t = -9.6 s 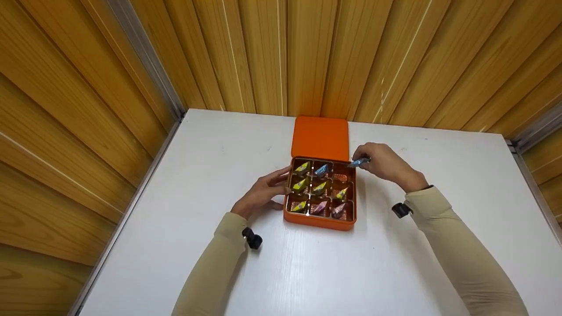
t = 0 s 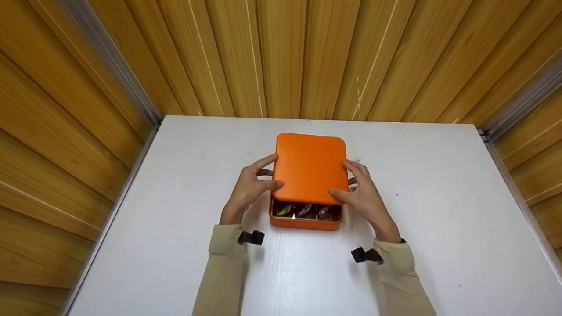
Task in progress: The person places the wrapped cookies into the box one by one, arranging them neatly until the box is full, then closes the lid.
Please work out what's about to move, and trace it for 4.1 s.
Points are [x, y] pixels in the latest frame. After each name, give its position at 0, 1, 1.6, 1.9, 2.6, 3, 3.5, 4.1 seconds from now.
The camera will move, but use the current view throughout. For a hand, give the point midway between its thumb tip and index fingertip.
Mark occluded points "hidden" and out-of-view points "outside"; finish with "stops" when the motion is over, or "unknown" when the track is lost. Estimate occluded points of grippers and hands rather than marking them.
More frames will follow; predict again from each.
orange square tin lid: [310, 169] [306, 185] [306, 186] stops
left hand: [285, 172] [282, 190] stops
right hand: [341, 178] [336, 193] [335, 195] stops

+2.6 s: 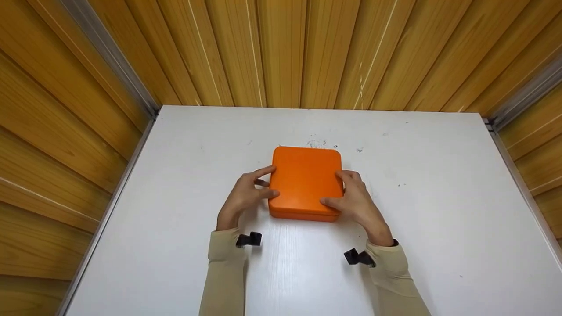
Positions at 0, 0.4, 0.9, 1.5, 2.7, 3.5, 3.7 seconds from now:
left hand: [282, 183] [282, 183] [282, 184] [282, 184] [286, 161] stops
right hand: [334, 188] [334, 188] [334, 189] [335, 189] [334, 163] stops

